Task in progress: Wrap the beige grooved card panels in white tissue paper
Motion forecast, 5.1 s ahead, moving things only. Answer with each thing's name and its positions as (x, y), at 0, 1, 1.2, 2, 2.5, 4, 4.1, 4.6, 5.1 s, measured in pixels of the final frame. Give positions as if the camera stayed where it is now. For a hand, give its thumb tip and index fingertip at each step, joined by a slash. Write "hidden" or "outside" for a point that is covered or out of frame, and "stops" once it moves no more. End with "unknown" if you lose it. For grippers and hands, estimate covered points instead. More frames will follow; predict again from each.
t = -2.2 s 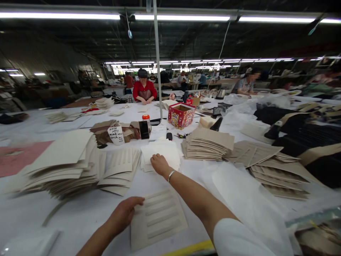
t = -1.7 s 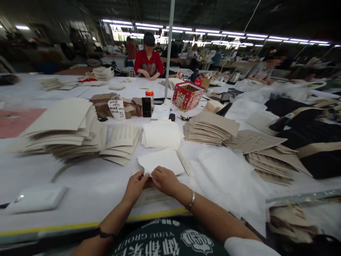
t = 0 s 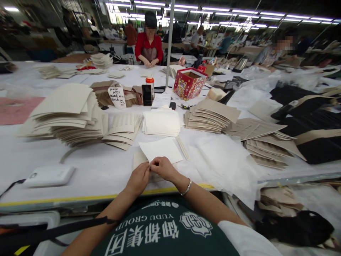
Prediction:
beige cover sheet with white back: (161, 150) (155, 156) (155, 159) (160, 178) (156, 189) (159, 160) stops
thin white backing paper: (161, 150) (183, 155) (218, 158) (226, 160) stops
left hand: (149, 169)/(154, 168) (137, 162)/(139, 162) unknown
right hand: (152, 167)/(150, 169) (209, 135)/(206, 137) (247, 140)/(244, 142) (181, 177)/(174, 176) (193, 175)/(168, 181) (176, 168)/(179, 169) stops

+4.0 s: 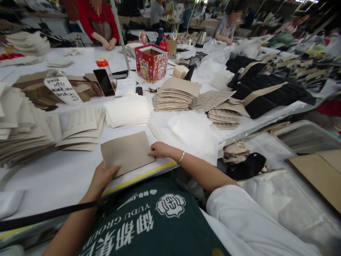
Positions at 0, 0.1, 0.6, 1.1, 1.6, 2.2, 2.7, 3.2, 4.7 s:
beige cover sheet with white back: (127, 153) (127, 153) (126, 152) (125, 152) (126, 153) (127, 156) (127, 156) (126, 155) (121, 159)
right hand: (149, 154)/(153, 155) (150, 155)/(153, 155) (151, 156)/(153, 157) (151, 155)/(153, 156) (151, 156)/(153, 156) (151, 157)/(153, 158) (150, 158)/(154, 159) (150, 157)/(152, 158) (145, 142)/(145, 144)

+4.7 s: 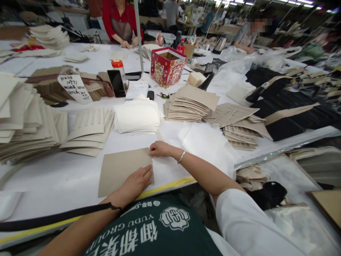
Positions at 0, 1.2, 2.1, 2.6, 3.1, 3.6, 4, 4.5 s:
left hand: (151, 180)/(153, 176) (148, 179)/(149, 180) (122, 183)/(128, 176) (123, 204)/(131, 194) (119, 199)/(121, 195) (127, 193)/(120, 190) (130, 188)/(129, 179) (124, 188)/(116, 183)
right hand: (152, 154)/(152, 156) (153, 158)/(153, 159) (152, 161)/(147, 157) (142, 197)/(136, 192) (135, 190)/(130, 186) (140, 187)/(143, 182) (137, 188)/(136, 179) (141, 186)/(144, 177)

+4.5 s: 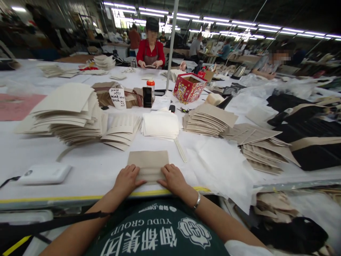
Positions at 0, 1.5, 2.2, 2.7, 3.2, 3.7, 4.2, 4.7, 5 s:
beige cover sheet with white back: (148, 166) (148, 169) (148, 171) (150, 169) (149, 173) (145, 174) (147, 165) (151, 159) (156, 160)
cream flat creasing tool: (180, 150) (180, 150) (180, 150) (180, 150) (180, 150) (180, 150) (180, 150) (181, 141) (183, 143)
left hand: (145, 179)/(138, 174) (146, 165)/(147, 159) (141, 164)/(141, 156) (143, 165)/(141, 156) (142, 173)/(141, 165) (133, 191)/(139, 183) (147, 171)/(142, 157) (150, 170)/(148, 154) (156, 172)/(153, 155)
right hand: (159, 181)/(162, 174) (153, 161)/(151, 157) (162, 160)/(159, 158) (169, 162)/(164, 156) (158, 181)/(155, 173) (145, 180)/(146, 166) (159, 164)/(159, 155) (183, 148)/(183, 144) (182, 141)/(181, 141)

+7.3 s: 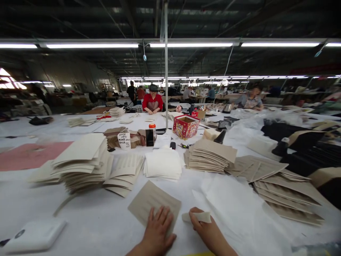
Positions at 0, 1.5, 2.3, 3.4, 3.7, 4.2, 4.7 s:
beige cover sheet with white back: (155, 208) (156, 211) (157, 213) (157, 216) (155, 210) (155, 213) (152, 215)
cream flat creasing tool: hidden (178, 208) hidden (162, 187) (170, 217) (155, 187) (157, 203)
left hand: (171, 239)/(173, 218) (160, 227)/(158, 205) (160, 229)/(158, 205) (158, 235)/(157, 206) (158, 235)/(157, 207) (158, 234)/(155, 201) (145, 214)/(144, 196)

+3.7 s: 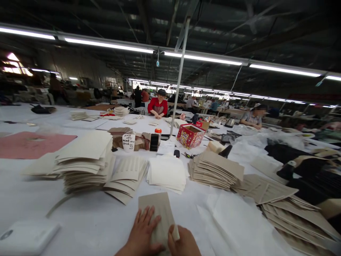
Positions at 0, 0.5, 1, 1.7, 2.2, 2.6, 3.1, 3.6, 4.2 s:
beige cover sheet with white back: (159, 222) (159, 225) (156, 227) (160, 225) (160, 225) (161, 229) stops
cream flat creasing tool: (175, 232) (161, 195) (163, 214) (174, 213) (172, 233) (161, 197) (159, 195) (153, 199) (150, 205)
left hand: (161, 251)/(161, 218) (162, 250)/(158, 211) (148, 224)/(148, 204) (152, 244)/(150, 214) (153, 243)/(150, 213) (154, 248)/(150, 214) outside/(147, 213) outside/(147, 212) outside/(146, 210)
right hand: (171, 230)/(169, 236) (161, 199)/(158, 201) (162, 221)/(161, 222) (169, 213)/(166, 216) (165, 233)/(167, 243) (158, 201)/(158, 206) (156, 202)/(156, 206) (150, 205)/(151, 208) (148, 208)/(148, 211)

